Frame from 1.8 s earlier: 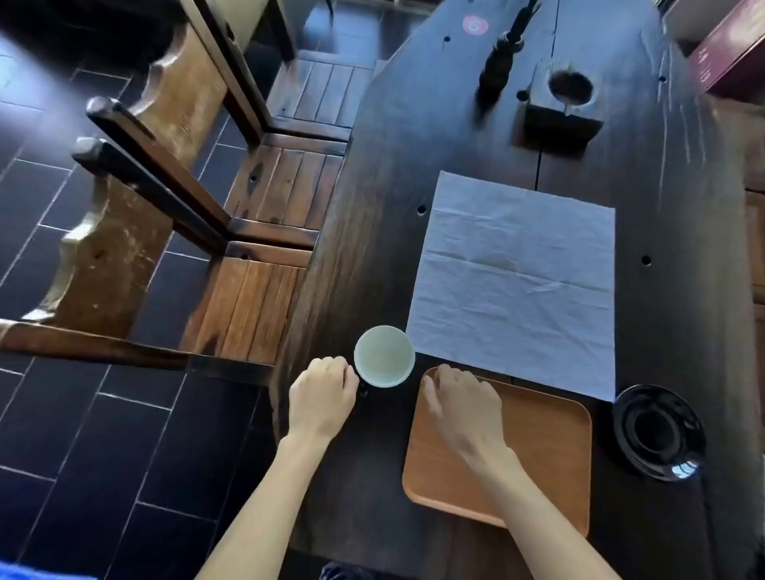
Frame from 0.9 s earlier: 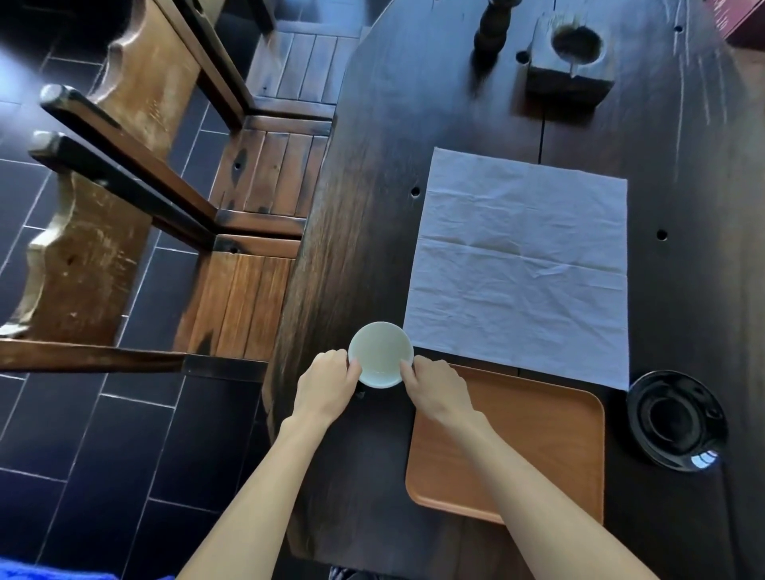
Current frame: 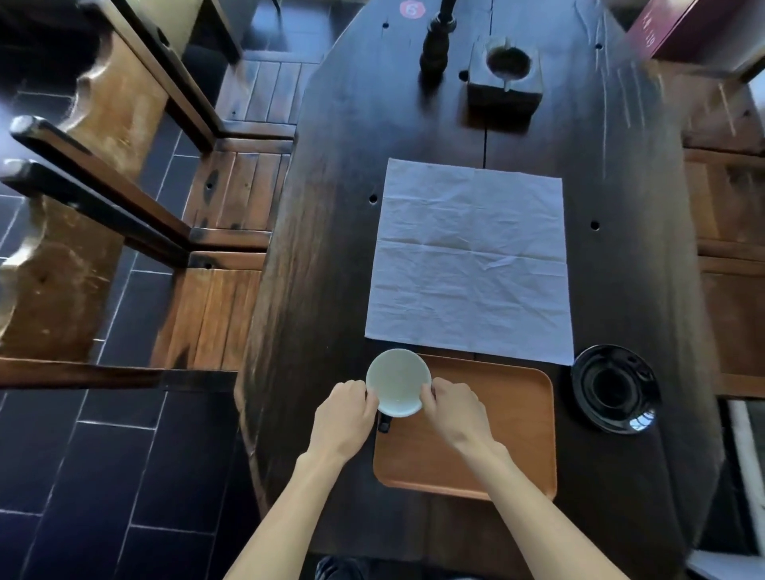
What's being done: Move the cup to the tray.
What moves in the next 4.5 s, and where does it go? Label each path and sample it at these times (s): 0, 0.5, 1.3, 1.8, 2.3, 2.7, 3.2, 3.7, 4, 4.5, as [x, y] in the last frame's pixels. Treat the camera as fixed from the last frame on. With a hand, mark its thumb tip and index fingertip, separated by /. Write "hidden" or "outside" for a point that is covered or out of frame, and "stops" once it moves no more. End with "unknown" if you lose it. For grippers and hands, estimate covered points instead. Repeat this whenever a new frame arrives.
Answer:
black cup with white interior: [398, 383] [412, 384] [410, 372] stops
left hand: [371, 387]/[362, 412] [386, 388]/[380, 413] [385, 376]/[376, 404] [386, 352]/[374, 369] [386, 378]/[373, 399] [389, 348]/[375, 366] [382, 367]/[369, 384] [383, 371]/[371, 393] [383, 373]/[369, 395] [383, 375]/[374, 398]
right hand: [428, 381]/[436, 408] [441, 381]/[448, 406] [437, 368]/[446, 392] [437, 380]/[444, 409] [440, 355]/[445, 374] [435, 377]/[440, 402] [439, 363]/[445, 382] [441, 368]/[447, 393] [435, 385]/[443, 419] [437, 379]/[442, 408]

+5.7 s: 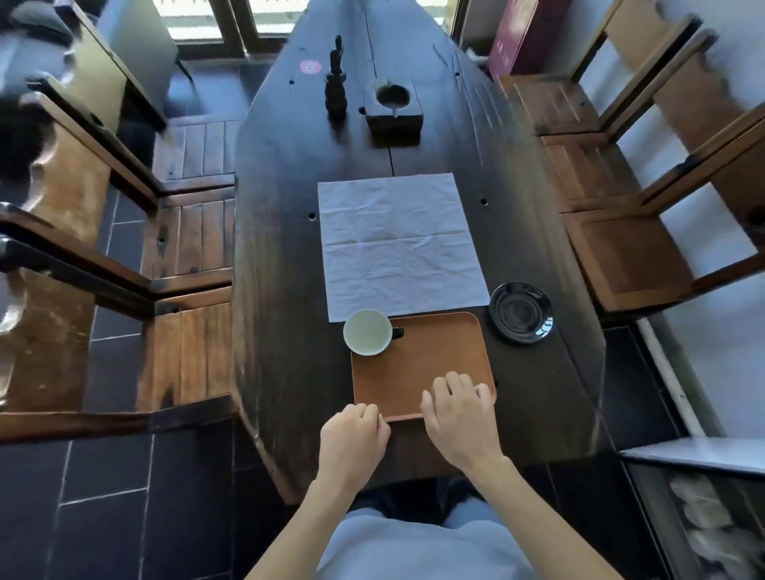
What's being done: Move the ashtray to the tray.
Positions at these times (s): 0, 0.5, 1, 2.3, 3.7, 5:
round glossy black saucer (ashtray): [521, 312] [521, 312] [521, 312] [519, 315] [459, 350] [449, 353]
left hand: [377, 424]/[369, 443] [438, 396]/[432, 408] [500, 331]/[499, 342] [497, 306]/[494, 317] [434, 338]/[433, 353] [426, 332]/[425, 338]
right hand: [431, 392]/[442, 407] [516, 402]/[526, 415] [579, 333]/[589, 350] [551, 301]/[564, 312] [496, 334]/[510, 346] [486, 340]/[499, 360]

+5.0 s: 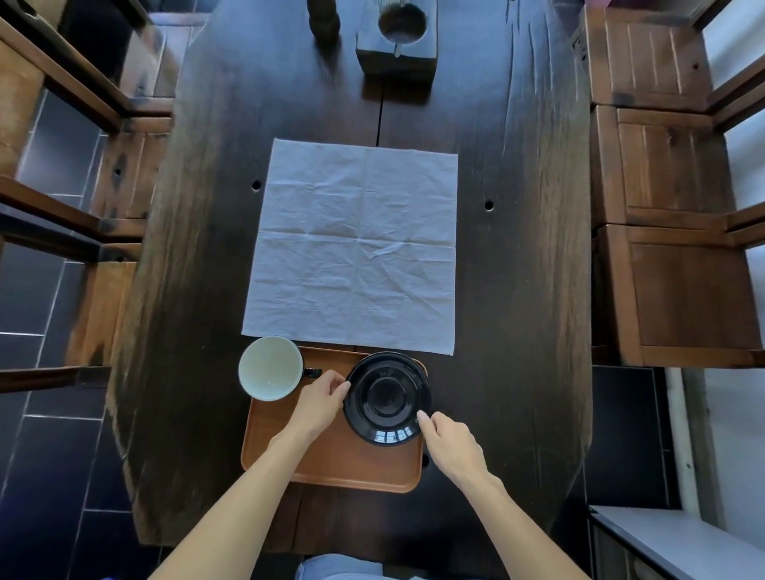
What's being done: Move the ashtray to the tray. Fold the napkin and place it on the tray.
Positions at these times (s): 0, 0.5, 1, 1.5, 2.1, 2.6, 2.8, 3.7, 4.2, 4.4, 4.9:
round glossy black saucer (ashtray): [387, 398] [387, 397] [389, 396] [388, 395] [401, 387] stops
left hand: [347, 383]/[347, 387] [343, 390]/[342, 399] [345, 382]/[344, 389] [343, 417]/[343, 417] [333, 418]/[337, 433] [301, 408]/[291, 431] [294, 382]/[291, 403] [297, 191]/[295, 202] [288, 138]/[282, 135] [285, 140]/[280, 135] [280, 142]/[272, 137]
right hand: [423, 411]/[431, 441] [424, 408]/[434, 432] [424, 413]/[433, 439] [433, 396]/[434, 424] [437, 400]/[443, 418] [408, 415]/[411, 444] [390, 397]/[393, 423] [417, 212]/[422, 224] [458, 162]/[466, 154] [451, 158]/[455, 153] [450, 155]/[455, 155]

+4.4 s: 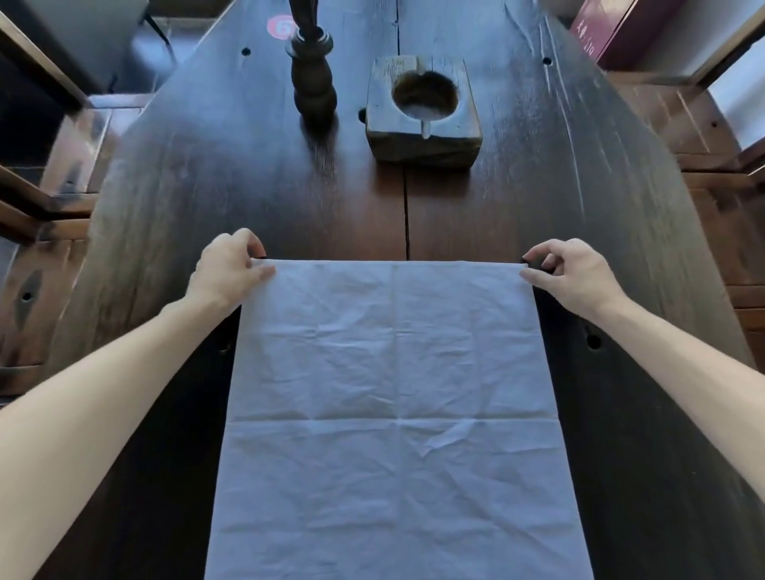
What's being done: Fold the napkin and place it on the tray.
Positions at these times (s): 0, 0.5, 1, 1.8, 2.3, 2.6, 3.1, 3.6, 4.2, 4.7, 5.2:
white cloth napkin: [396, 420] [398, 420] [400, 398] [407, 398] [407, 481] [406, 472] [404, 452] [401, 449] [401, 448] [403, 441] [420, 432]
left hand: [269, 265]/[260, 258] [260, 267]/[248, 265] [239, 233]/[244, 231] [168, 250]/[170, 243] [152, 447]/[160, 447] [177, 512]/[184, 515] [198, 549]/[205, 547] [210, 549]/[202, 571] [304, 395]/[308, 388] [396, 344]/[392, 337] [396, 346]/[393, 348]
right hand: [524, 274]/[527, 265] [517, 267]/[528, 268] [538, 242]/[545, 245] [653, 276]/[649, 273] [635, 460]/[634, 464] [612, 511]/[616, 517] [581, 542]/[584, 554] [570, 557]/[591, 577] [503, 445]/[510, 456] [449, 433]/[459, 445] [465, 419]/[480, 424]

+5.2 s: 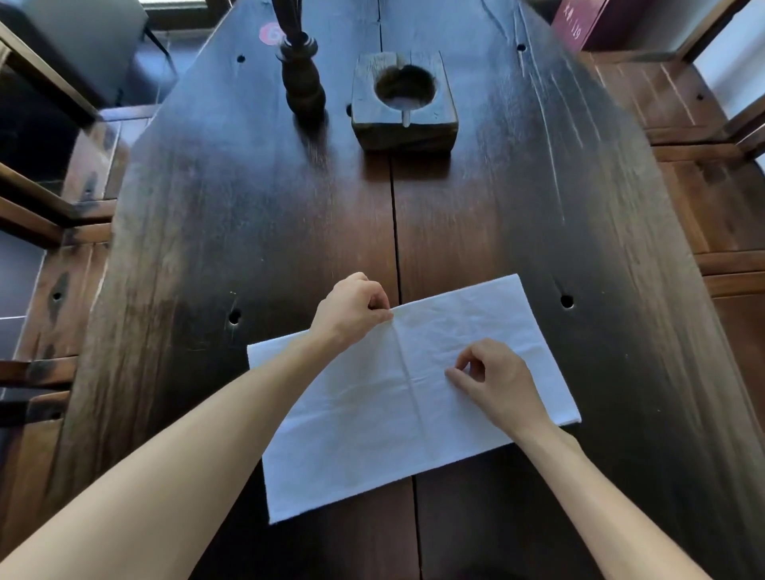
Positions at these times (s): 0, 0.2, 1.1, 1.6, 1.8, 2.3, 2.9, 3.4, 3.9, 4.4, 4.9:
white cloth napkin: [411, 386] [414, 379] [430, 353] [430, 347] [431, 345] [429, 347] [414, 405] [400, 445] [402, 402] [387, 381] [398, 428]
left hand: [387, 313]/[384, 314] [370, 317]/[365, 317] [359, 344]/[361, 321] [362, 339]/[359, 326] [361, 337]/[359, 326] [358, 342]/[356, 333] [319, 380]/[318, 380] [295, 392]/[297, 385] [290, 349]/[290, 345] [285, 406]/[285, 401] [316, 520]/[315, 524]
right hand: [450, 372]/[463, 375] [446, 351]/[458, 350] [474, 355]/[476, 339] [492, 348]/[496, 325] [493, 346]/[494, 325] [494, 334]/[493, 329] [498, 370]/[498, 366] [502, 388]/[507, 389] [520, 340]/[523, 337] [501, 407]/[496, 399] [490, 509]/[486, 516]

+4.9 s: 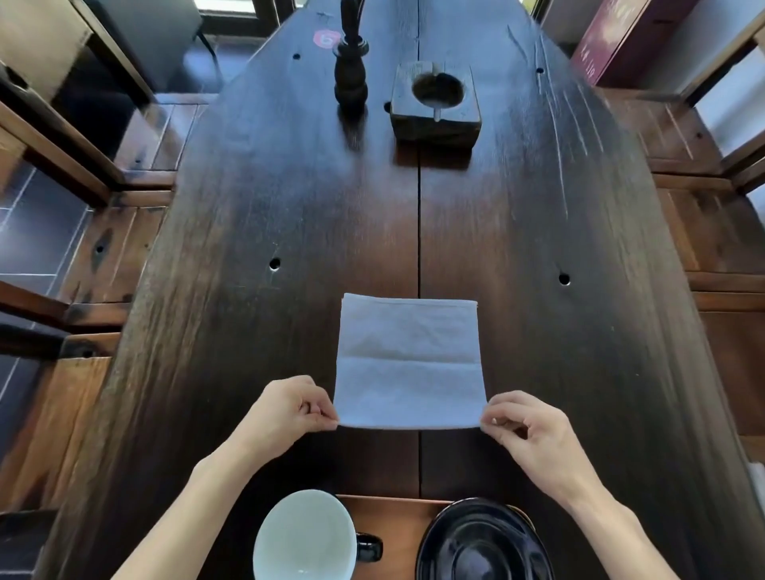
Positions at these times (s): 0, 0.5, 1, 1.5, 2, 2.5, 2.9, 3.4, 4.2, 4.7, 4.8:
white cloth napkin: [410, 361] [412, 364] [412, 368] [414, 377] [419, 352] [419, 348] [417, 363] stops
left hand: [335, 426]/[336, 423] [341, 326]/[341, 316] [354, 308]/[350, 299] [354, 316]/[348, 315] [362, 288]/[365, 278] [353, 306]/[359, 300] [340, 373]/[349, 369] [327, 368]/[355, 370] [388, 377]/[388, 334] [353, 359]/[371, 334] [384, 368]/[402, 344]
right hand: [484, 432]/[482, 432] [487, 359]/[485, 356] [466, 306]/[469, 302] [470, 315]/[473, 316] [480, 296]/[476, 292] [496, 319]/[494, 314] [488, 394]/[486, 382] [479, 392]/[482, 390] [437, 377]/[447, 333] [480, 369]/[494, 359] [473, 371]/[489, 379]

